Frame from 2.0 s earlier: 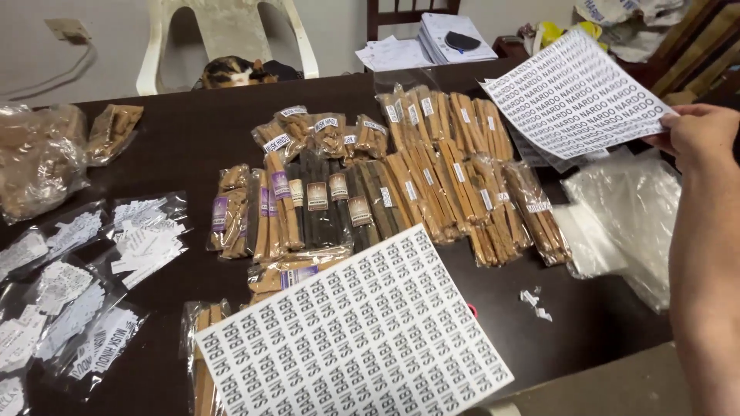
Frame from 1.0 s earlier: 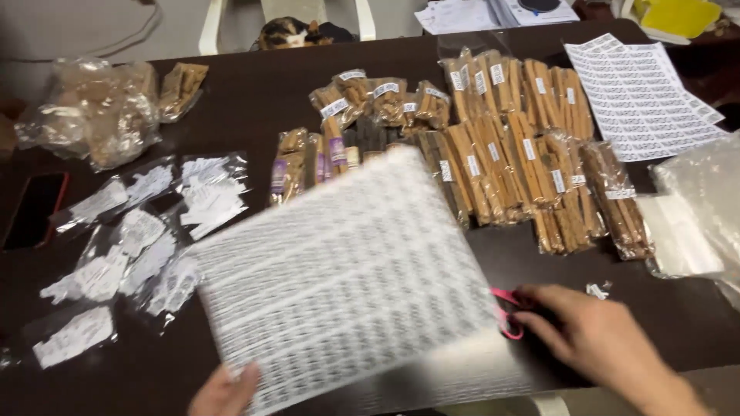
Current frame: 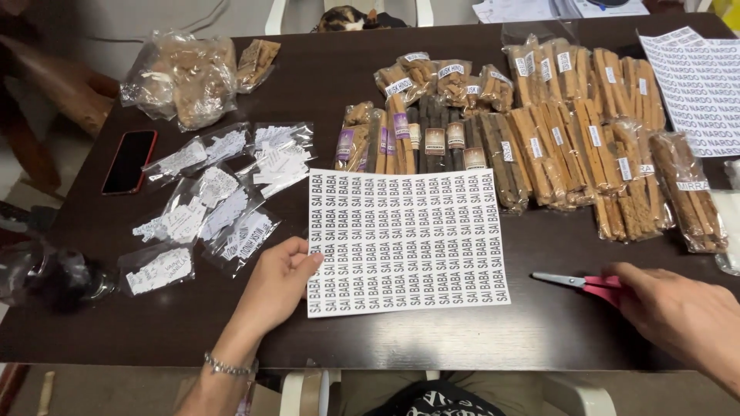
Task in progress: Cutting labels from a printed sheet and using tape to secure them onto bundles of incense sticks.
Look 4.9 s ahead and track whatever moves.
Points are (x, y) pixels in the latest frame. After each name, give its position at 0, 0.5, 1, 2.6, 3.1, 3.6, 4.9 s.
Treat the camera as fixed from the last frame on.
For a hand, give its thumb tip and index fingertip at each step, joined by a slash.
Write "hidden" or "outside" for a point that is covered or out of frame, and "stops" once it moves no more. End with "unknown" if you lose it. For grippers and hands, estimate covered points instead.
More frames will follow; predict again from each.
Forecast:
white SAI BABA label sheet: (407, 243) (454, 286) (512, 298) (495, 280) (518, 282) (613, 261) (604, 205)
pink-handled scissors: (587, 283) (538, 394) (698, 330) (639, 298) (650, 305) outside (472, 357)
left hand: (320, 256)/(326, 266) (375, 241)/(382, 247) (370, 302)/(367, 298) unknown
right hand: (612, 294)/(618, 281) outside/(530, 379) (614, 329)/(663, 296) (600, 292)/(638, 273) (622, 296)/(670, 282) (710, 311)/outside (471, 414)/(448, 356)

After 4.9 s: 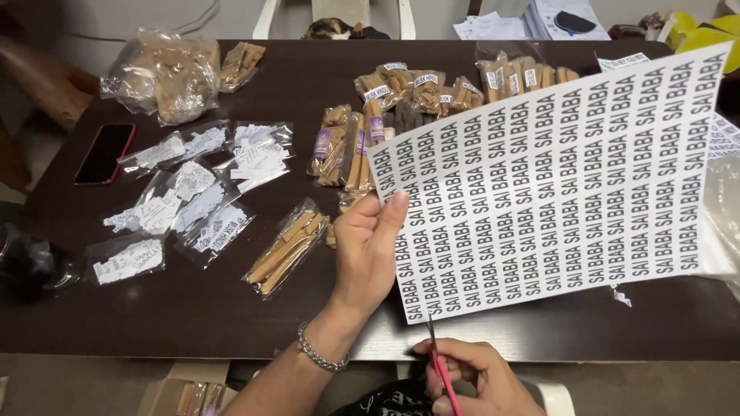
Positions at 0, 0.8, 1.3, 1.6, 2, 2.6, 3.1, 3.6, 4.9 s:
white SAI BABA label sheet: (543, 196) (538, 198) (541, 197) (542, 198) (538, 197) (539, 201) (541, 201) (549, 231) (531, 177)
pink-handled scissors: (438, 358) (433, 355) (433, 354) (433, 353) (433, 355) (435, 354) (436, 357) (439, 352) (586, 305)
left hand: (403, 199)/(396, 237) (402, 203)/(380, 247) (401, 204)/(378, 248) (401, 205)/(378, 248) (400, 203)/(380, 247) (403, 206)/(384, 249) (403, 207)/(382, 248) (416, 221)/(431, 213) (380, 243)/(389, 221)
right hand: (431, 406)/(412, 352) (425, 401)/(411, 348) (424, 402)/(411, 349) (425, 401)/(412, 349) (424, 398)/(411, 350) (422, 389)/(411, 352) (428, 406)/(414, 354) (432, 397)/(423, 349) (532, 321)/(543, 278)

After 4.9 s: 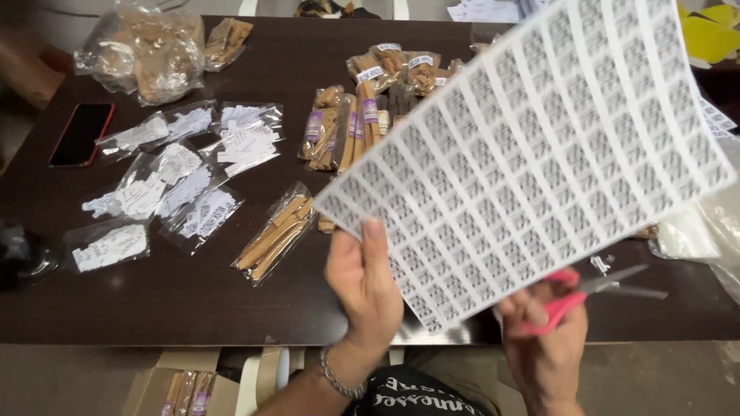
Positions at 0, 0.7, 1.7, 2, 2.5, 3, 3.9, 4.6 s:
white SAI BABA label sheet: (532, 162) (366, 123) (351, 128) (348, 129) (352, 126) (247, 106) (281, 118) (281, 118)
pink-handled scissors: (582, 291) (579, 216) (431, 309) (431, 308) (424, 304) (509, 278) (573, 257) (536, 229)
left hand: (376, 229)/(385, 207) (331, 220)/(334, 203) (315, 218)/(316, 197) (314, 219)/(314, 197) (312, 212)/(313, 193) (251, 188)/(240, 162) (317, 219)/(320, 203) (274, 370)/(228, 348)
right hand: (527, 307)/(539, 264) (512, 248)/(535, 210) (421, 351)/(411, 302) (419, 348)/(407, 303) (411, 340)/(402, 302) (491, 315)/(479, 280) (580, 281)/(589, 258) (427, 358)/(410, 345)

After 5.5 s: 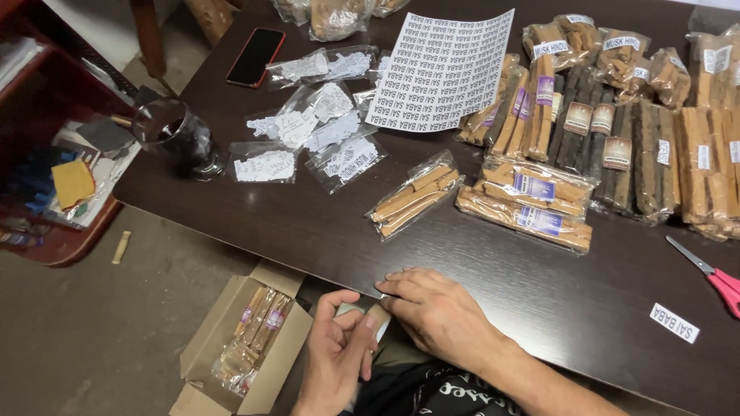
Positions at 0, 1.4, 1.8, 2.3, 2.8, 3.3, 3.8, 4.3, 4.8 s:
small SAI BABA label: (674, 322) (674, 322) (674, 322) (674, 322) (663, 398) (620, 395) (607, 353) (594, 310) (553, 323)
roll of clear tape: (368, 326) (531, 330) (470, 281) (473, 280) (465, 281) (458, 278) (477, 274) stops
left hand: (372, 318)/(362, 304) (509, 315)/(538, 304) (433, 256)/(469, 241) (442, 254)/(477, 244) (428, 257)/(472, 244) (423, 255)/(468, 236) (585, 371)/(589, 361) (596, 304)/(610, 306) (560, 313)/(572, 300)
right hand: (390, 311)/(384, 305) (576, 336)/(591, 359) (633, 346)/(645, 364) (714, 368)/(721, 327) outside/(685, 407) (640, 405)/(665, 393) (605, 375)/(624, 352) (616, 330)/(631, 317) (602, 367)/(629, 334)

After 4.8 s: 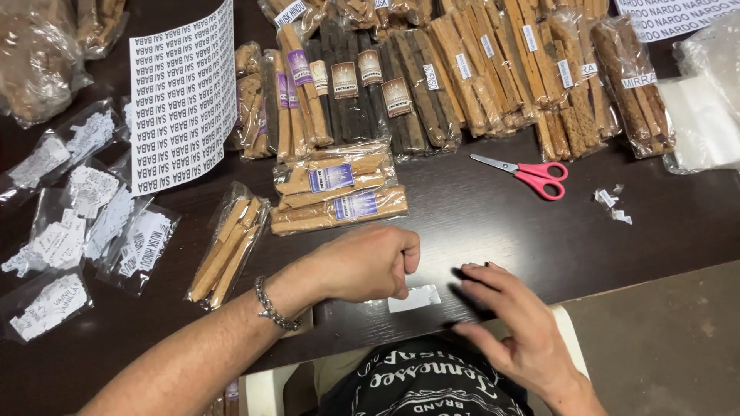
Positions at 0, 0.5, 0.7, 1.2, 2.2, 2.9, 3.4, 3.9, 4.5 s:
pink-handled scissors: (520, 171) (520, 171) (520, 171) (520, 171) (520, 171) (520, 171) (520, 171) (508, 169) (516, 207)
small SAI BABA label: (413, 298) (410, 297) (409, 297) (409, 297) (406, 298) (404, 296) (402, 289) (401, 285) (398, 283)
left hand: (403, 296)/(407, 278) (404, 297)/(404, 278) (403, 297)/(403, 278) (398, 300)/(387, 266) (398, 305)/(394, 265) (410, 298)/(407, 266) (404, 299)/(422, 261) stops
right hand: (456, 327)/(464, 283) (431, 358)/(428, 293) (427, 360)/(419, 295) (422, 352)/(419, 294) (437, 346)/(435, 291) (426, 345)/(426, 295) (493, 278)/(503, 226) (548, 179)/(558, 162) (542, 224)/(538, 200)

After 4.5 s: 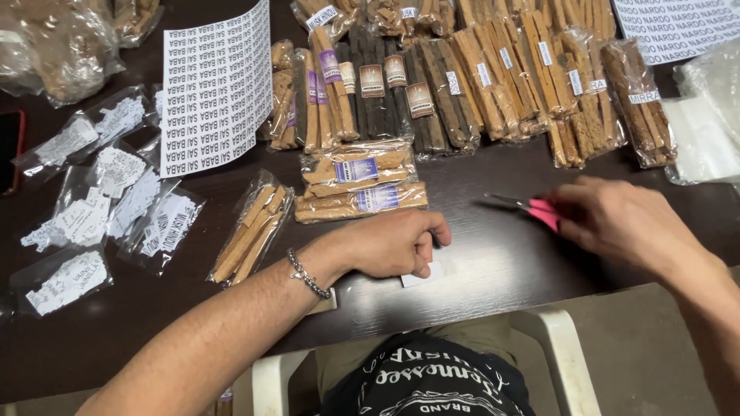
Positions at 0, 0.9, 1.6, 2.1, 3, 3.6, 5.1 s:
pink-handled scissors: (532, 209) (412, 332) (472, 340) (550, 230) stops
small SAI BABA label: (422, 274) (421, 276) (429, 261) (440, 246) (454, 257) (460, 251) (460, 251)
roll of clear tape: (323, 302) (323, 302) (323, 302) (323, 302) (323, 302) (331, 301) outside
left hand: (425, 277)/(444, 251) (426, 277)/(442, 249) (436, 262)/(436, 238) (447, 245)/(447, 221) (442, 243)/(444, 207) (457, 184)/(449, 165) outside
right hand: (556, 226)/(552, 205) (407, 363)/(411, 362) (470, 379)/(473, 351) (594, 249)/(584, 240) (470, 247)/(489, 180) (352, 323)/(360, 295) (304, 370)/(295, 379)

